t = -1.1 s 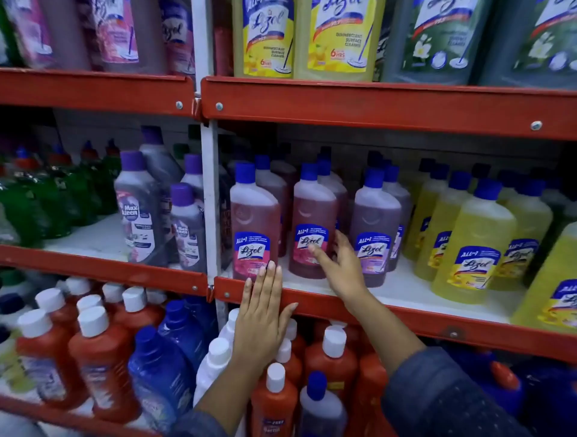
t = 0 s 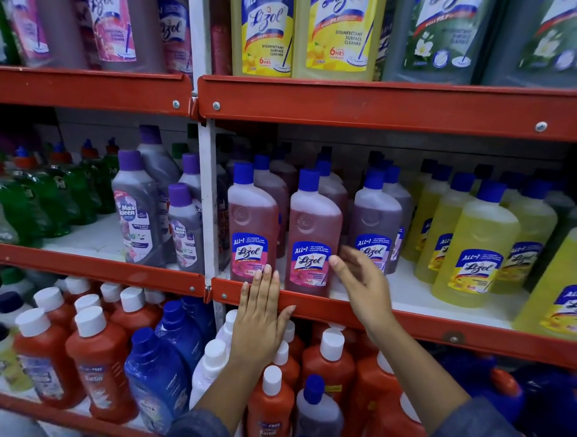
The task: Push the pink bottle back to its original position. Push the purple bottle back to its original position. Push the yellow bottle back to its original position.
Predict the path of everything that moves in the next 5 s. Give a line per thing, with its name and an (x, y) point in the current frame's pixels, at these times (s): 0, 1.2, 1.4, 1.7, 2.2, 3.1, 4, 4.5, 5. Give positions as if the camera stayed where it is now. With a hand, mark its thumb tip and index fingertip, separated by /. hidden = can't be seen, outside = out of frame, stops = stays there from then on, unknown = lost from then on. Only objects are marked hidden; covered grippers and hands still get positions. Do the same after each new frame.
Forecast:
purple Lizol bottle with blue cap: (373, 231) (383, 248) (384, 248) (384, 248) (384, 248) (384, 248) (384, 248) (390, 245) (406, 248)
yellow Lizol bottle with blue cap: (477, 248) (477, 248) (477, 248) (478, 245) (491, 261) stops
left hand: (290, 303)/(272, 270) (290, 303)/(271, 272) (291, 302)/(272, 272) (291, 302)/(271, 273) (292, 303)/(272, 271) (287, 259)/(293, 246) (292, 265)/(305, 250) (372, 262)/(388, 263) (392, 270)/(396, 263)
right hand: (333, 258)/(338, 247) (396, 269)/(406, 250) (445, 266)/(495, 255) (440, 252)/(516, 242) (451, 271)/(539, 259) (316, 283)/(329, 257) (359, 287)/(363, 265) (391, 289)/(401, 260) (399, 292)/(424, 263)

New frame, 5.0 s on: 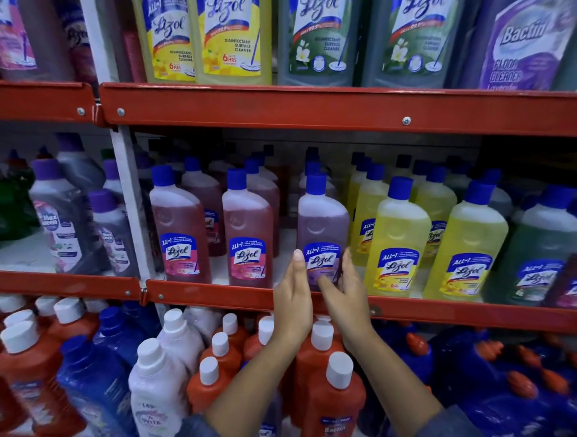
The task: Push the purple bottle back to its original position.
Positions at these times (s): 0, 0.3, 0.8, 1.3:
left hand: (299, 255)/(313, 249) (300, 255)/(308, 247) (385, 260)/(391, 256) (388, 257)/(396, 253)
right hand: (316, 275)/(343, 247) (331, 275)/(345, 245) (401, 279)/(409, 252) (400, 275)/(412, 247)

